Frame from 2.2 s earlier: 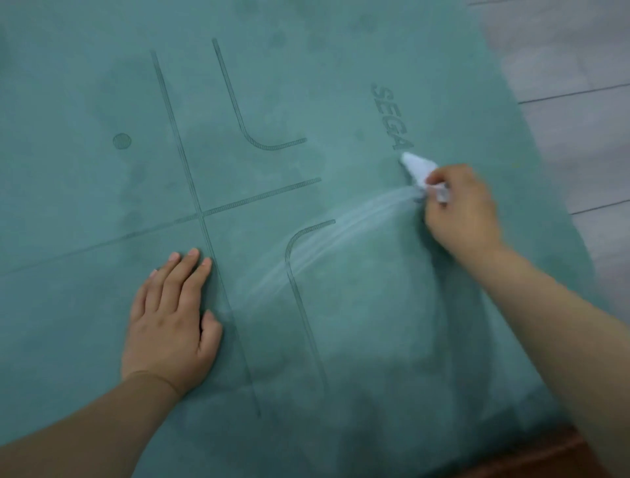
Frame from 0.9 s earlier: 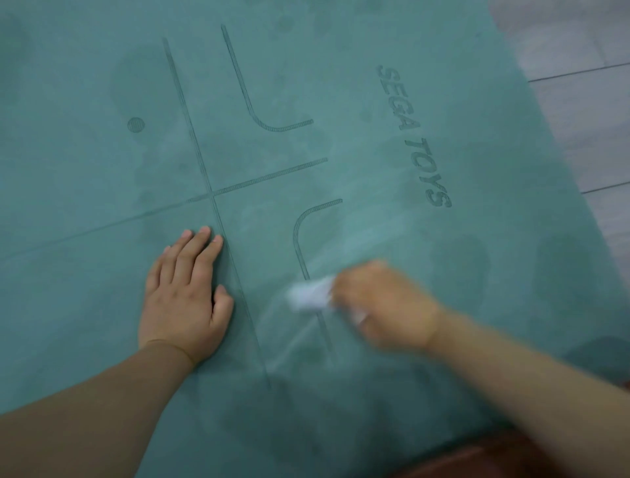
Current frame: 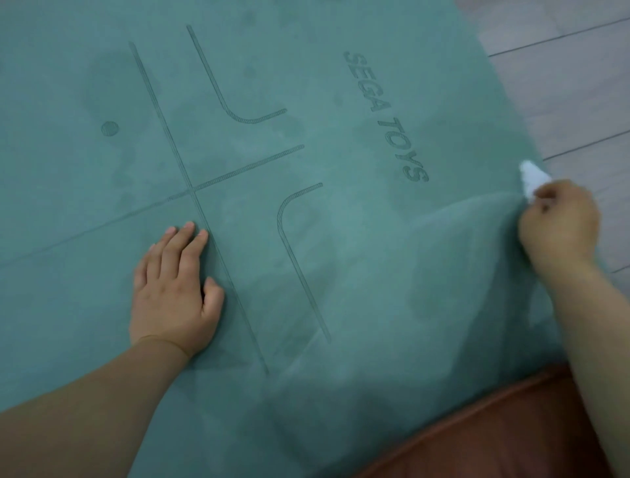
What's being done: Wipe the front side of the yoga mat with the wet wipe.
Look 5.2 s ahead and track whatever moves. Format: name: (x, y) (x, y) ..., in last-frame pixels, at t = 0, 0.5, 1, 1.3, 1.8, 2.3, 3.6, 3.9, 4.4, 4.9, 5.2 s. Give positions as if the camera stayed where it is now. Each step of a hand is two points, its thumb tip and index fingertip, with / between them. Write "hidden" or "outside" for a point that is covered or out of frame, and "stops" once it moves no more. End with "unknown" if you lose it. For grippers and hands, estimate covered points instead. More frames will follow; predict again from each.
white wet wipe: (534, 180) (335, 291) (250, 410) (549, 235) (319, 367) (264, 407) (291, 388) (459, 306) (290, 425) (445, 340) (449, 323)
green yoga mat: (192, 190) (192, 190) (192, 190) (192, 190) (192, 190) (192, 190) (192, 190) (192, 190) (192, 190) (156, 147) (157, 130)
left hand: (208, 279)/(199, 235) (207, 281)/(198, 236) (206, 281)/(197, 236) (208, 282)/(199, 237) (226, 286)/(201, 246) (249, 358)/(221, 244) outside/(258, 427) outside/(260, 427) outside/(288, 447) (255, 431)/(270, 371) (231, 381)/(225, 325)
right hand: (545, 207)/(538, 198) (363, 305)/(348, 296) (287, 438)/(262, 410) (554, 251)/(560, 246) (342, 361)/(313, 347) (291, 411)/(273, 388) (316, 397)/(304, 361) (473, 323)/(459, 284) (331, 408)/(283, 387) (328, 365)/(312, 355) (444, 327)/(463, 301)

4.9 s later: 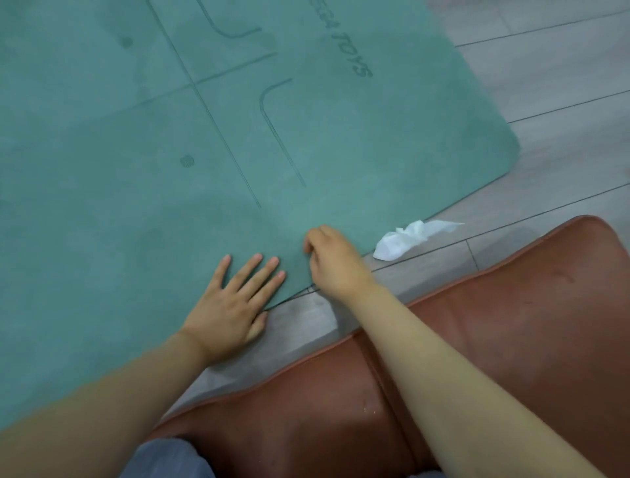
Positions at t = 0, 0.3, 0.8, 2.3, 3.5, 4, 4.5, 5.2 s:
white wet wipe: (408, 239) (415, 238) (265, 243) (503, 162) (375, 204) (221, 127) (306, 269) (332, 222)
green yoga mat: (193, 99) (193, 86) stops
left hand: (265, 314)/(277, 273) (248, 272)/(243, 236) (237, 270)/(242, 237) (238, 270)/(241, 239) (237, 271)/(240, 239) (236, 273)/(243, 237) (221, 239)/(221, 211) (200, 140)/(185, 111)
right hand: (323, 263)/(310, 256) (411, 243)/(427, 225) (276, 253)/(273, 250) (503, 168)/(508, 163) (388, 211)/(387, 214) (232, 123)/(234, 125) (324, 267)/(323, 266) (334, 215)/(328, 222)

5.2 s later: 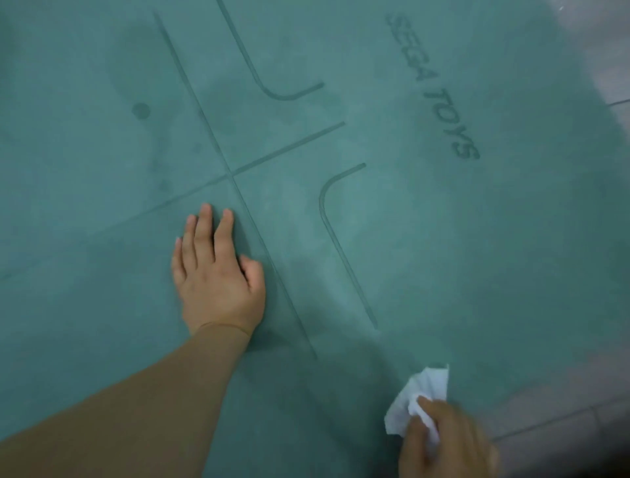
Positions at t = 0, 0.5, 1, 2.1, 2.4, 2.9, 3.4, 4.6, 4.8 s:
white wet wipe: (417, 401) (392, 327) (321, 164) (408, 178) (474, 240) (390, 97) (483, 155) (612, 252) (497, 71)
left hand: (239, 258)/(220, 214) (241, 260)/(219, 215) (239, 261)/(218, 216) (253, 260)/(244, 215) stops
right hand: (423, 396)/(409, 393) (395, 345)/(393, 336) (327, 184)/(327, 180) (404, 201)/(404, 190) (471, 262)/(469, 256) (399, 115)/(392, 111) (484, 176)/(482, 166) (600, 265)/(591, 262) (503, 83)/(496, 84)

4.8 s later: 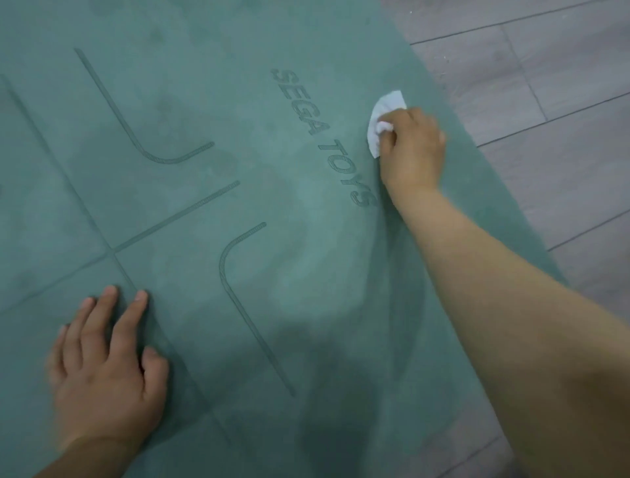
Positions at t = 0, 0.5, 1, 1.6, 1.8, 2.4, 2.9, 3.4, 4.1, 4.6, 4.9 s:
white wet wipe: (384, 120) (482, 204) (512, 198) (509, 245) (501, 301) (438, 218) (244, 156) (248, 159) (244, 160) (245, 161) (201, 142)
left hand: (152, 348)/(136, 297) (151, 347)/(136, 295) (150, 347)/(135, 295) (148, 350)/(135, 297) (151, 361)/(140, 304) (184, 430)/(180, 364) (179, 435)/(182, 370) (121, 305)/(116, 255) (88, 218)/(84, 176) stops
right hand: (390, 132)/(386, 131) (486, 213)/(481, 212) (519, 205)/(519, 210) (519, 250)/(523, 248) (506, 306)/(515, 302) (450, 218)/(449, 212) (252, 155)/(254, 144) (255, 164)/(255, 159) (245, 166)/(249, 155) (253, 159)/(250, 154) (212, 154)/(197, 145)

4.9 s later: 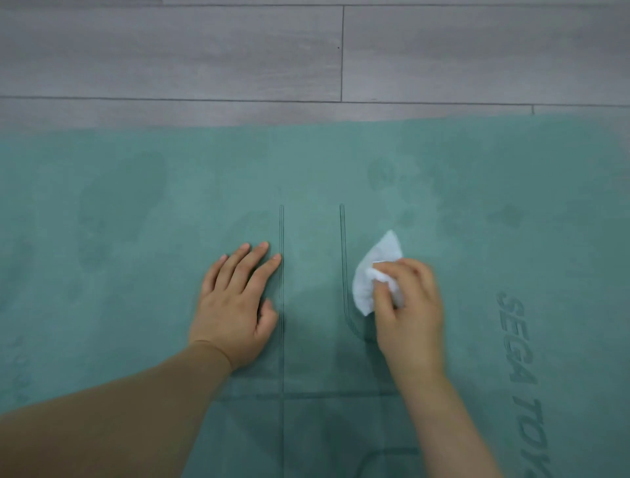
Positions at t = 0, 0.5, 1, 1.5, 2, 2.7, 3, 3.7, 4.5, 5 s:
white wet wipe: (377, 273) (337, 304) (332, 255) (281, 192) (287, 114) (527, 108) (290, 126) (266, 154) (339, 155) (313, 159)
right hand: (383, 287)/(373, 275) (341, 308)/(345, 287) (345, 268)/(339, 254) (290, 197)/(296, 198) (299, 110)/(300, 104) (538, 115)/(543, 113) (296, 124)/(295, 111) (273, 167)/(269, 155) (335, 157)/(336, 137) (320, 165)/(322, 157)

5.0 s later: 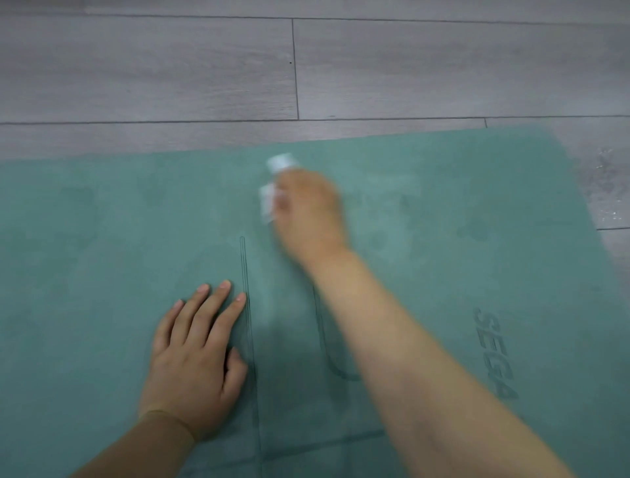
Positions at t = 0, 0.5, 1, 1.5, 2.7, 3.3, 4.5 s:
white wet wipe: (275, 184) (434, 182) (567, 210) (518, 192) (565, 226) (497, 228) (556, 262)
right hand: (283, 190)/(284, 181) (441, 186)/(448, 186) (573, 208)/(581, 211) (529, 196)/(537, 189) (565, 226)/(578, 224) (496, 238)/(506, 238) (560, 266)/(562, 267)

